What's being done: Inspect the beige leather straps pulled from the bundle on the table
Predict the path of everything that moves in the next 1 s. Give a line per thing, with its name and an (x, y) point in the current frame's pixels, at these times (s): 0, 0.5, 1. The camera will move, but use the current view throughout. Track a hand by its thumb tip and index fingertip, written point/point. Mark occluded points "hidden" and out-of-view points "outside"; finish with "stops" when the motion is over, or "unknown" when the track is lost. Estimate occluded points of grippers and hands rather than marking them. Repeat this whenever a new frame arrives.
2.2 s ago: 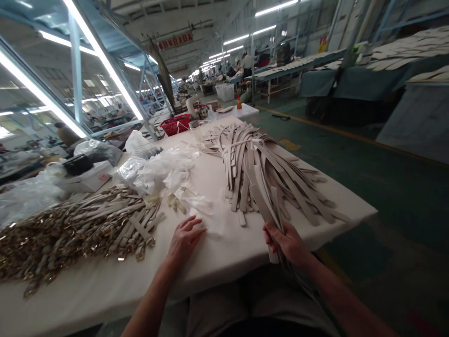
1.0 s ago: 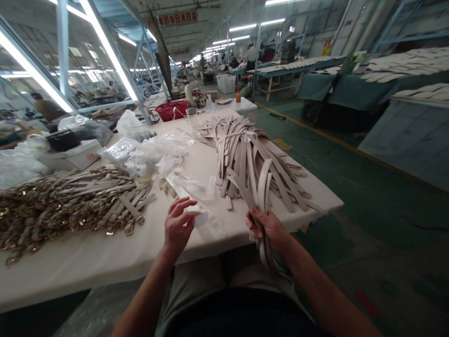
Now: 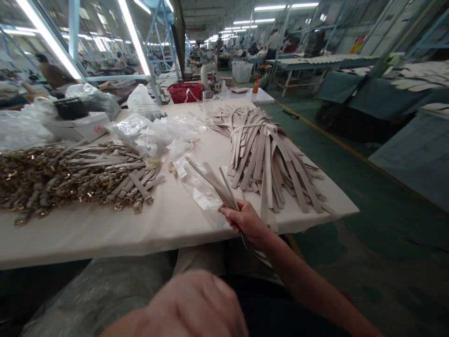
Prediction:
bunch of beige leather straps: (230, 202) (230, 211) (272, 247)
clear plastic sleeve: (200, 195) (205, 203) (199, 196)
left hand: (200, 322)/(206, 318) (224, 229)/(225, 231) (205, 204)/(204, 209)
right hand: (219, 209)/(223, 214) (222, 216)/(225, 221) (265, 254)/(265, 267)

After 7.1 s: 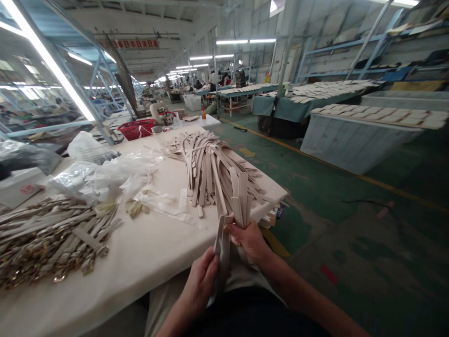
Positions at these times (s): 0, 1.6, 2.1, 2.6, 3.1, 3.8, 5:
bunch of beige leather straps: (240, 208) (215, 218) (224, 214) (223, 222) (217, 222) (177, 216) (199, 224)
clear plastic sleeve: (168, 206) (168, 206) (168, 206) (168, 206) (165, 221) (160, 227) (162, 225)
right hand: (222, 227)/(228, 224) (204, 227)/(198, 227) (219, 222)/(211, 225) (218, 230)/(208, 235) (205, 234)/(203, 236) (170, 239)/(167, 230) (189, 237)/(190, 239)

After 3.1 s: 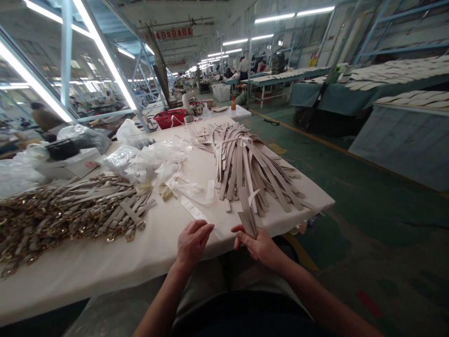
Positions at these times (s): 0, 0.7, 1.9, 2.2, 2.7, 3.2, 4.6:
bunch of beige leather straps: (248, 221) (208, 208) (230, 220) (234, 219) (239, 261) (235, 276) (255, 286)
clear plastic sleeve: (195, 210) (192, 216) (193, 214) (201, 217) (189, 210) (186, 206) (189, 211)
beige leather strap: hidden hidden (216, 232) (226, 235) (217, 240) (211, 247) (222, 259)
left hand: (209, 230)/(216, 226) (209, 245)/(213, 249) (208, 227)/(215, 225) (220, 230)/(226, 229) (203, 221)/(204, 224) (193, 215)/(198, 218) (200, 219)/(198, 221)
right hand: (236, 232)/(232, 232) (201, 229)/(198, 219) (220, 231)/(220, 233) (221, 228)/(226, 237) (239, 279)/(251, 299) (243, 297)/(257, 298) (250, 295)/(262, 302)

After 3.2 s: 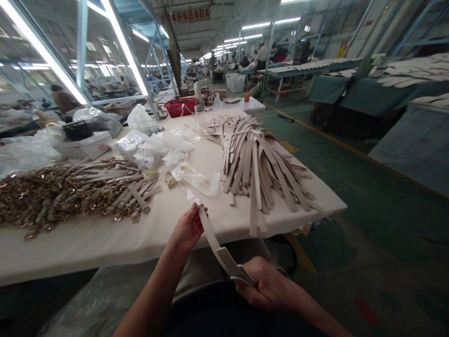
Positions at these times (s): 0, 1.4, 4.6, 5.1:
bunch of beige leather straps: (233, 267) (252, 279) hidden hidden
clear plastic sleeve: (189, 195) (193, 200) (206, 223) (207, 230)
beige leather strap: (211, 237) (221, 249) stops
left hand: (196, 204)/(200, 207) (202, 209)/(201, 210) (235, 263)/(236, 256) (242, 272)/(241, 264)

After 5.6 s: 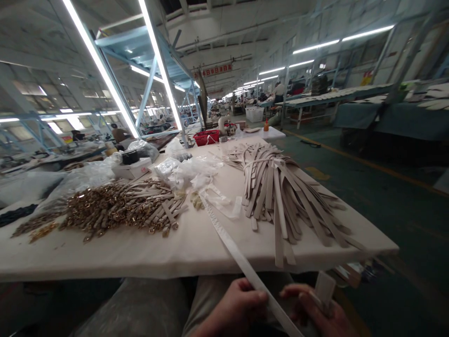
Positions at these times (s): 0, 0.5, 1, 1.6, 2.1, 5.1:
bunch of beige leather straps: (323, 292) (285, 297) (333, 286) (277, 224) (293, 220) hidden
clear plastic sleeve: (242, 262) (233, 248) (222, 276) (254, 269) (260, 251) hidden
beige leather strap: (253, 277) (239, 257) (222, 276) (254, 269) (260, 251) hidden
left hand: (268, 294)/(269, 290) (234, 244)/(239, 241) (207, 211)/(209, 207) (257, 266)/(268, 277) (252, 276)/(252, 289) (190, 184)/(187, 185)
right hand: (295, 283)/(282, 284) (263, 295)/(258, 294) (297, 281)/(302, 299) (260, 230)/(265, 236) (272, 222)/(277, 234) unknown

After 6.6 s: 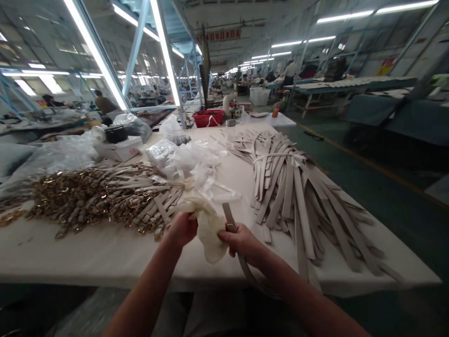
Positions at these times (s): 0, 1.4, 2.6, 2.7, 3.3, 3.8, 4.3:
pale yellow latex glove: (208, 229) (217, 246) (163, 231) (162, 232) (168, 243) (169, 251) (160, 252)
left hand: (197, 201)/(205, 204) (218, 255)/(218, 254) (171, 243)/(167, 237) (171, 241)/(170, 238) (175, 255)/(176, 254) (144, 249)/(142, 249) (125, 251)/(127, 256)
right hand: (217, 232)/(216, 232) (225, 237)/(223, 235) (224, 237)/(223, 239) stops

